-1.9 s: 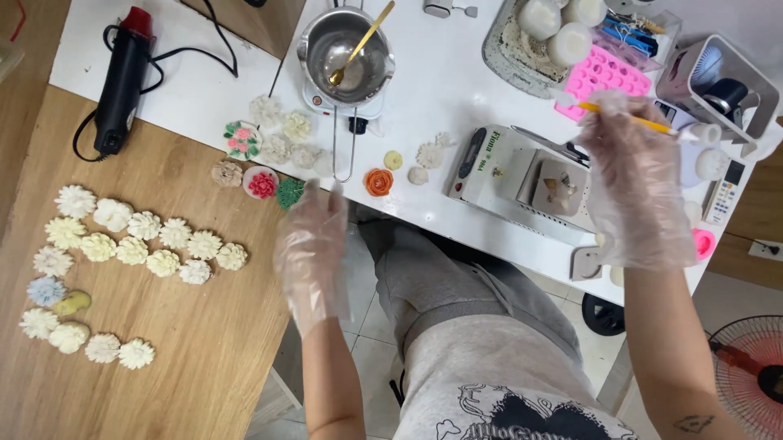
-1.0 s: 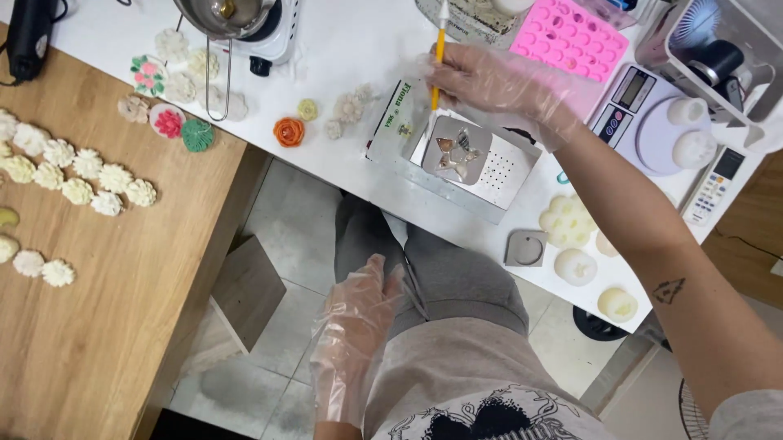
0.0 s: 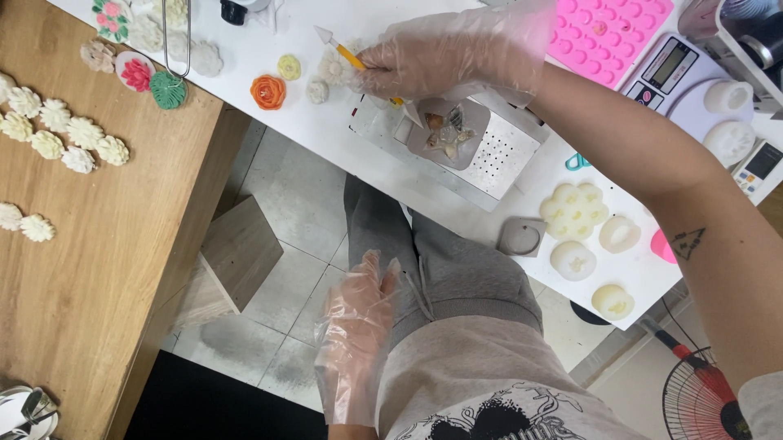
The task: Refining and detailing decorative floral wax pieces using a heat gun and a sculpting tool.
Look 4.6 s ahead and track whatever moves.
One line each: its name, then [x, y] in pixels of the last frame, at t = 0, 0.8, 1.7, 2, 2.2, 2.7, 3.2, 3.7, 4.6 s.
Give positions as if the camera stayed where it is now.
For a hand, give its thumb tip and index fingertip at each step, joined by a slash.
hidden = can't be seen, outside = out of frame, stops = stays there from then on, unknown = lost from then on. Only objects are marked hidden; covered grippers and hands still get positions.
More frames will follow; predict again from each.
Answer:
yellow sculpting tool with white tips: [372, 77] [385, 53] [417, 34] [412, 31] [417, 30] [422, 29] [427, 27] [431, 26] [444, 29]
right hand: [357, 87]/[380, 85] [368, 57]/[390, 67] [402, 26]/[412, 44] [400, 26]/[407, 37] [404, 26]/[411, 38] [410, 28]/[416, 42] [414, 33]/[423, 40] [416, 29]/[425, 41] [434, 29]/[435, 41]

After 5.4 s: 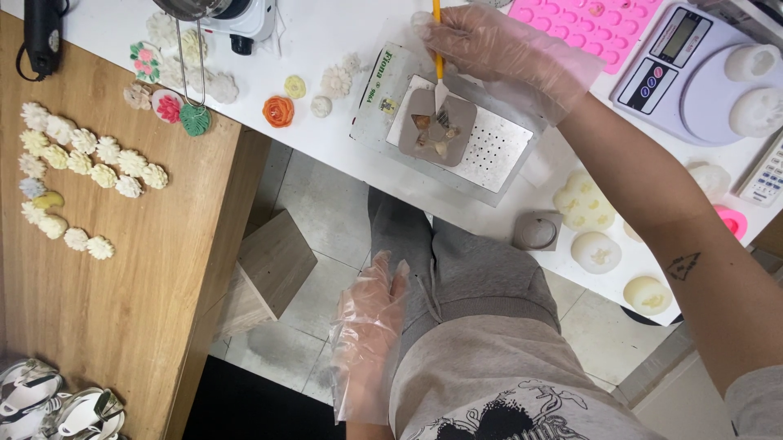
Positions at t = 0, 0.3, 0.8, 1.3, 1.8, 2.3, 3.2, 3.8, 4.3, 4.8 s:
yellow sculpting tool with white tips: [438, 37] [451, 26] outside outside outside outside [334, 15] [598, 22] [575, 44] [561, 33]
left hand: [401, 265]/[382, 255] [402, 261]/[383, 249] [347, 224]/[336, 207] [181, 60]/[150, 47] [245, 30]/[269, 44] [258, 36]/[278, 48] [252, 25]/[278, 46] [239, 34]/[254, 43] [210, 151]/[211, 155] [386, 183]/[388, 179]
right hand: [423, 36]/[425, 50] [435, 20]/[437, 33] outside outside outside outside outside/[323, 5] outside [560, 30]/[537, 53] [546, 27]/[528, 48]

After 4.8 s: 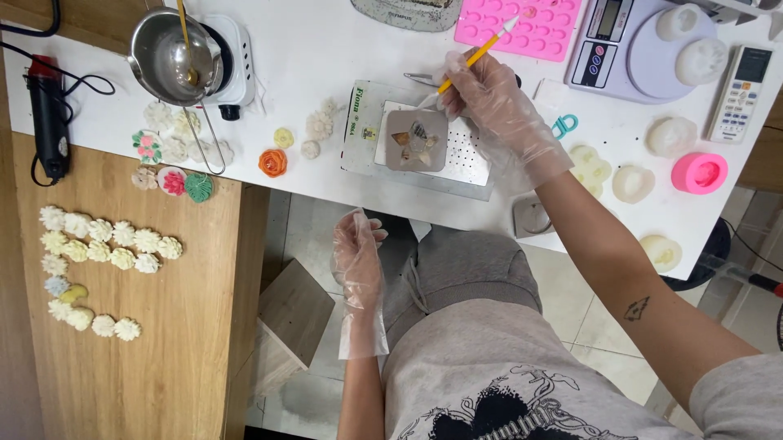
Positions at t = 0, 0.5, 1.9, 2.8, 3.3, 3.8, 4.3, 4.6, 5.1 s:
yellow sculpting tool with white tips: [469, 62] [475, 63] [477, 66] [474, 71] [472, 69] [474, 69] [490, 63] [398, 60] [252, 88]
left hand: [360, 219]/[362, 215] [371, 206]/[371, 202] [364, 205]/[367, 202] [365, 206]/[369, 206] [364, 206]/[368, 205] [365, 208]/[368, 207] [328, 220]/[329, 209] [174, 213]/[144, 207] [235, 131]/[257, 135]
right hand: [452, 62]/[447, 79] [461, 55]/[455, 81] [460, 65]/[454, 85] [456, 70]/[452, 94] [455, 69]/[451, 93] [457, 68]/[457, 90] [475, 57]/[467, 84] [387, 57]/[376, 64] [231, 84]/[244, 85]

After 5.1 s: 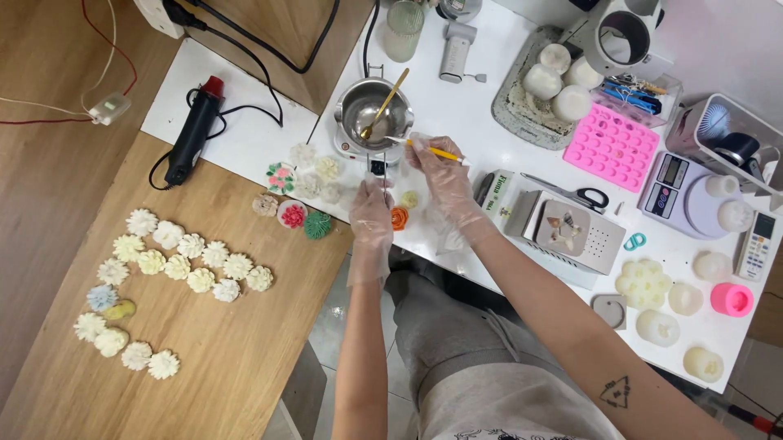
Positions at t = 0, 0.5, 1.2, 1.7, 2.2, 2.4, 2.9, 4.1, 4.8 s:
yellow sculpting tool with white tips: [433, 150] [429, 152] [433, 132] [443, 144] [551, 199] [643, 216] [679, 217] [645, 205] [631, 200]
gray square mold with shell-decorated wax piece: [563, 227] [563, 227] [563, 227] [563, 227] [563, 227] [563, 227] [563, 227] [571, 207] [563, 210]
left hand: [372, 178]/[388, 186] [370, 177]/[384, 180] [372, 173]/[385, 181] [371, 166]/[385, 177] [370, 168]/[383, 175] [364, 166]/[376, 172] [416, 201]/[403, 191] [566, 221]/[549, 205] [555, 225]/[541, 208]
right hand: [419, 143]/[421, 146] [411, 145]/[416, 148] [422, 115]/[424, 127] [429, 133]/[436, 142] [532, 191]/[530, 198] [634, 198]/[627, 204] [674, 204]/[649, 212] [638, 194]/[622, 203] [622, 195]/[610, 202]

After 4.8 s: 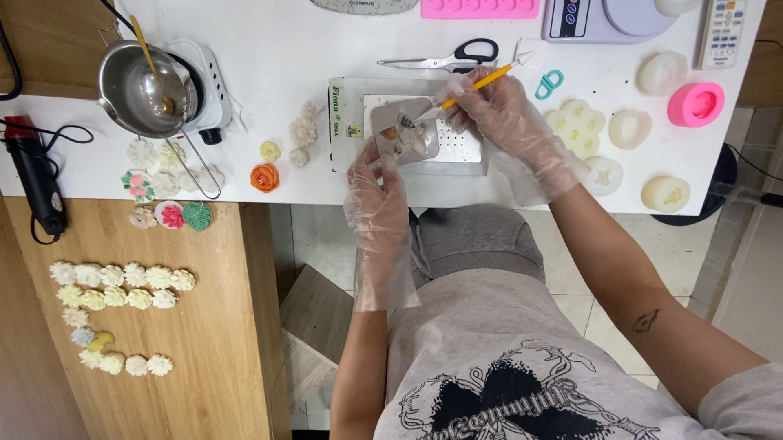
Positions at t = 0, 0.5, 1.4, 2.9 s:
yellow sculpting tool with white tips: [475, 87] [482, 84] [502, 109] [495, 115]
left hand: [389, 161]/[374, 142] [390, 164]/[374, 143] [410, 176]/[370, 146] [412, 174]/[370, 144]
right hand: [455, 88]/[454, 98] [463, 83]/[458, 97] [482, 101]/[483, 108] [477, 110]/[477, 115]

